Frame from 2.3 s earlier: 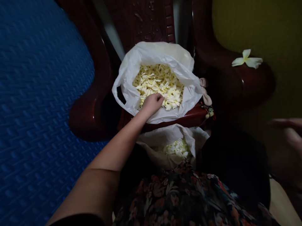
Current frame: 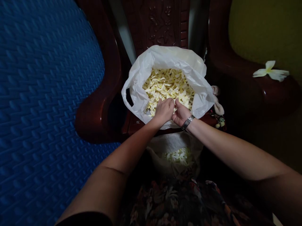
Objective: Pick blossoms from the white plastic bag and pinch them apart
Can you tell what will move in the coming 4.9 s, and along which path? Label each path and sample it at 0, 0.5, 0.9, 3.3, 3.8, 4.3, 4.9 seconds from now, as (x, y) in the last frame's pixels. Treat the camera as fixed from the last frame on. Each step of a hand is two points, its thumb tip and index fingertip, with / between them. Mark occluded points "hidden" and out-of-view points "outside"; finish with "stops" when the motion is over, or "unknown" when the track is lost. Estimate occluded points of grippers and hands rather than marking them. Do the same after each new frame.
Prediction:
pale yellow blossom: (175, 107) (173, 109) (181, 99) hidden hidden hidden (174, 107)
left hand: (171, 102)/(175, 105) (173, 84)/(178, 87) (182, 106)/(174, 88) (177, 94)/(178, 87) unknown
right hand: (175, 99)/(170, 102) (174, 98)/(166, 96) (183, 93)/(174, 89) (177, 97)/(177, 91) (171, 93)/(163, 89) (169, 102)/(166, 99) (175, 101)/(173, 99)

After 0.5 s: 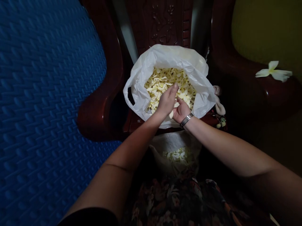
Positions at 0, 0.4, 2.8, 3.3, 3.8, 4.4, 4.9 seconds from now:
pale yellow blossom: (175, 108) (183, 98) hidden hidden hidden (176, 106) (171, 106)
left hand: (175, 83)/(180, 87) (184, 105)/(177, 88) (179, 94)/(180, 87) unknown
right hand: (176, 97)/(168, 95) (185, 93)/(176, 88) (179, 96)/(179, 90) (174, 92)/(165, 88) (170, 101)/(168, 98) (177, 100)/(175, 98) (171, 105)/(173, 103)

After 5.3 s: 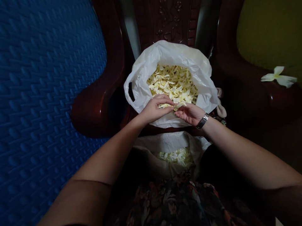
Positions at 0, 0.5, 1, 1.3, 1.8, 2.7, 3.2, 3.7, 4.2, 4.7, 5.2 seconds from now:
left hand: (173, 108)/(175, 107) (173, 106)/(174, 108) (165, 98)/(164, 96) (172, 107)/(172, 100) (176, 104)/(173, 102) (172, 104)/(172, 100) (173, 104)/(172, 100) (172, 104)/(172, 101) (172, 104)/(172, 101) (168, 105)/(169, 101) (170, 105)/(170, 101)
right hand: (177, 105)/(175, 104) (177, 100)/(176, 103) (176, 99)/(176, 99) (176, 100)/(178, 99) (174, 106)/(174, 104) (174, 103)/(175, 105) (174, 104)/(175, 106) (174, 103)/(175, 105) (173, 104)/(176, 104) (170, 106)/(174, 105) (172, 106)/(175, 102)

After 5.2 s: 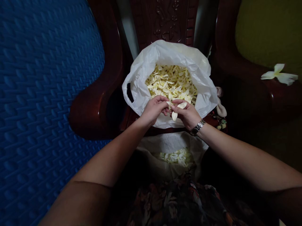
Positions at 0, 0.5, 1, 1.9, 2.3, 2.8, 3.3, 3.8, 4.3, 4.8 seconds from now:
left hand: (169, 106)/(169, 102) (169, 105)/(170, 102) (172, 104)/(170, 103) (172, 106)/(173, 104) (173, 106)/(174, 105) (172, 106)/(174, 106) (171, 106)/(173, 107) (171, 105)/(171, 107) (169, 105)/(169, 107) (171, 101)/(167, 103)
right hand: (171, 107)/(174, 103) (169, 109)/(173, 104) (172, 105)/(175, 105) (174, 102)/(176, 103) (175, 103)/(176, 104) (175, 103)/(176, 104) (174, 103)/(176, 104) (172, 104)/(173, 102) (171, 105)/(175, 105) (174, 103)/(175, 105)

